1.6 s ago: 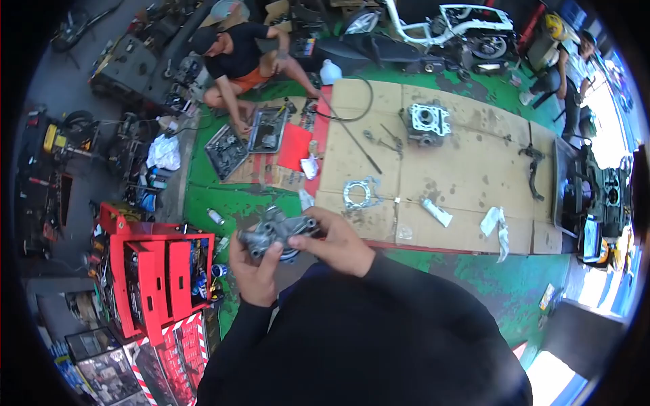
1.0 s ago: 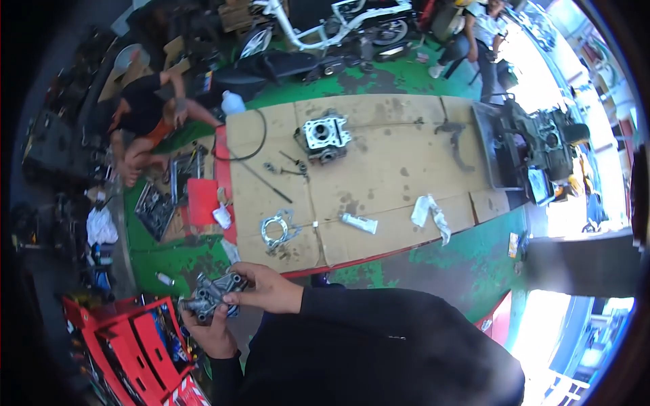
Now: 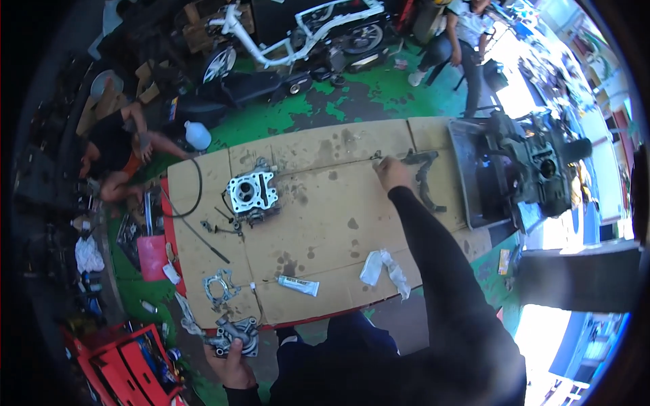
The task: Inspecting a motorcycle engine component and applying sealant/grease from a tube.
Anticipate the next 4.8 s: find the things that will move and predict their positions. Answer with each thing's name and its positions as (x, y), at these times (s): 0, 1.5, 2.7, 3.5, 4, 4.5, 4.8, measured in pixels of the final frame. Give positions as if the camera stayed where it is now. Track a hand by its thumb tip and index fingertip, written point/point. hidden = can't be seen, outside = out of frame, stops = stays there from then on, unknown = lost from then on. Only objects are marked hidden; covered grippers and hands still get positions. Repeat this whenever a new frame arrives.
grey metal water pump housing: (234, 338) (182, 361) (189, 330) (200, 328) (210, 344) (210, 369) (206, 399)
small metal bolt: (377, 165) (229, 377) hidden hidden hidden hidden hidden
left hand: (235, 342)/(213, 325) (195, 372)/(177, 371) (192, 345)/(164, 321) (203, 339)/(181, 318) (218, 349)/(203, 344) (217, 373)/(206, 375) (212, 400)/(207, 403)
right hand: (381, 167)/(383, 169) (249, 384)/(234, 375) (223, 368)/(231, 364) (227, 366)/(235, 355) (248, 362)/(250, 355) (236, 381)/(235, 371) outside/(228, 396)

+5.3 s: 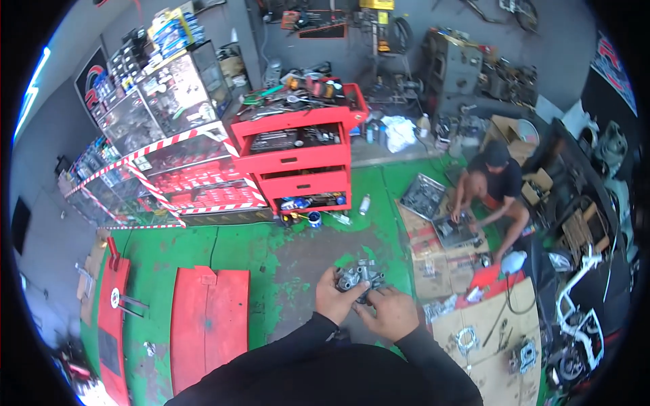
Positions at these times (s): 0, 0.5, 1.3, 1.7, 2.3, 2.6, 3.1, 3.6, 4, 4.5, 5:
grey metal water pump housing: (360, 277) (283, 233) (292, 146) (276, 135) (252, 134) (246, 134) (236, 140) (232, 144) (227, 144) (224, 143) (231, 145)
left hand: (362, 286)/(346, 275) (288, 235)/(274, 234) (293, 148)/(284, 151) (279, 137)/(271, 139) (257, 134)/(250, 136) (250, 133)/(243, 136) (240, 140)/(232, 145) (232, 143)/(227, 147) (226, 143)/(221, 147) (223, 141)/(218, 145) (230, 143)/(224, 146)
right hand: (362, 307)/(372, 303) (293, 251)/(301, 247) (302, 157)/(307, 156) (289, 145)/(292, 143) (264, 140)/(266, 138) (257, 143)/(260, 141) (247, 151)/(253, 153) (250, 150)/(254, 155) (330, 146)/(334, 147) (320, 153)/(322, 151) (325, 147)/(333, 139)

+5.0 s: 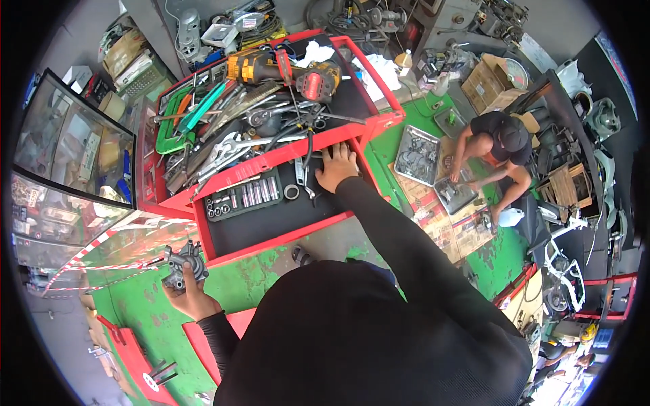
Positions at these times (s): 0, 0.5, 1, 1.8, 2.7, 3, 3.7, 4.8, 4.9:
grey metal water pump housing: (185, 266) (215, 315) (254, 307) (349, 251) (372, 211) (373, 196) (374, 183) (339, 137) (342, 132)
silver offset ring wrench: hidden (341, 160) (399, 209) (456, 220) (480, 213) (502, 254) (413, 234) (379, 202) (379, 196)
small metal bolt: hidden hidden hidden hidden hidden hidden (376, 225) (363, 169) (367, 162)
left hand: (182, 267)/(176, 271) (216, 316)/(206, 318) (253, 313)/(240, 315) (351, 263)/(324, 262) (372, 220)/(353, 204) (376, 206)/(360, 188) (378, 202)/(358, 181) (351, 149)/(324, 141) (357, 143)/(329, 136)
right hand: (321, 166)/(327, 146) (324, 188)/(324, 168) (397, 228)/(386, 201) (446, 266)/(446, 265) (474, 251)/(479, 233) (484, 263)/(491, 230) (423, 237)/(423, 223) (383, 208)/(370, 228) (383, 200)/(371, 222)

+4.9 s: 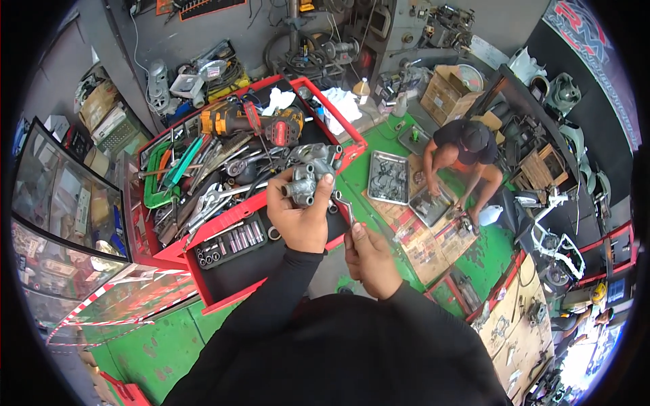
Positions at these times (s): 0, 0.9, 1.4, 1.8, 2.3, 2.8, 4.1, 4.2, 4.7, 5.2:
grey metal water pump housing: (313, 173) (310, 167) (296, 169) (295, 169) (318, 219) (316, 244) (315, 256) (310, 259) (318, 262) (324, 262)
silver offset ring wrench: (353, 222) (371, 203) (358, 211) (353, 223) (383, 201) (374, 227) (382, 277) (381, 283) (400, 294) (404, 297)
small metal bolt: (337, 195) (336, 200) (323, 197) hidden hidden hidden hidden hidden hidden hidden
left hand: (327, 180)/(302, 178) (318, 175)/(296, 170) (304, 172)/(282, 170) (302, 176)/(279, 175) (321, 240)/(291, 224) (306, 263)/(286, 245) (317, 277)/(318, 248) (316, 277)/(317, 248) (319, 285)/(317, 256) (336, 293)/(334, 256)
right hand: (358, 225)/(351, 247) (369, 202)/(392, 217) (352, 209)/(370, 232) (356, 223)/(370, 243) (355, 227)/(355, 193) (332, 243)/(329, 204) (330, 262)/(341, 230) (330, 264)/(340, 233) (332, 277)/(353, 236) (352, 281)/(361, 243)

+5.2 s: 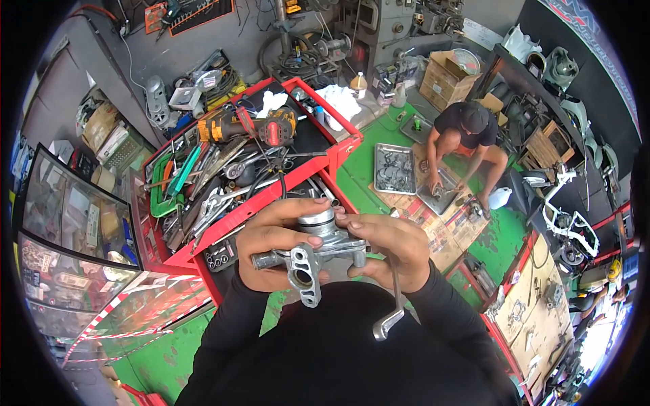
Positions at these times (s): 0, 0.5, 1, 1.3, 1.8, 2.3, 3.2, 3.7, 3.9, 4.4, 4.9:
grey metal water pump housing: (313, 252) (327, 254) (326, 255) (303, 263) (236, 292) (220, 304) (291, 247) (392, 271) (412, 289) (432, 316) (436, 333)
silver offset ring wrench: (396, 284) (407, 282) (404, 272) (378, 268) (311, 186) (245, 193) (264, 171) stops
left hand: (328, 282)/(320, 245) (339, 281)/(336, 250) (335, 277)/(338, 253) (314, 284)/(309, 254) (251, 304)/(235, 286) (233, 312)/(218, 296) (294, 251)/(294, 241) (358, 295)/(371, 251) (391, 327)/(409, 269) (422, 345)/(437, 302) (427, 357)/(448, 324)
right hand: (343, 270)/(347, 231) (358, 275)/(363, 236) (359, 271)/(359, 239) (338, 268)/(335, 238) (318, 193)/(310, 183) (264, 176)/(257, 175) (286, 271)/(293, 247) (402, 282)/(372, 269) (431, 297)/(396, 281) (447, 319)/(418, 304) (449, 340)/(423, 325)

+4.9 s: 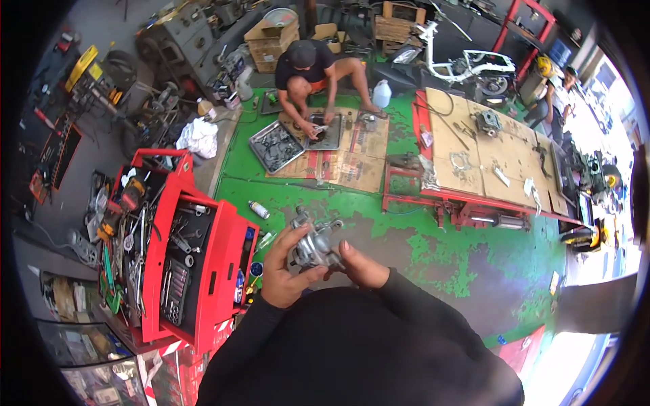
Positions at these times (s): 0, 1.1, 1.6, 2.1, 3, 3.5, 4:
grey metal water pump housing: (315, 245) (430, 229) (470, 177) (492, 161) (498, 139) (507, 146) (525, 148)
left hand: (324, 272)/(308, 229) (428, 248)/(431, 201) (463, 194)/(472, 157) (467, 177)/(467, 140) (491, 170)/(481, 138) (510, 161)/(504, 134) (529, 155)/(529, 136)
right hand: (338, 242)/(312, 246) (424, 260)/(441, 220) (462, 192)/(483, 170) (481, 174)/(505, 153) (499, 158)/(501, 127) (520, 161)/(497, 141) (536, 160)/(509, 146)

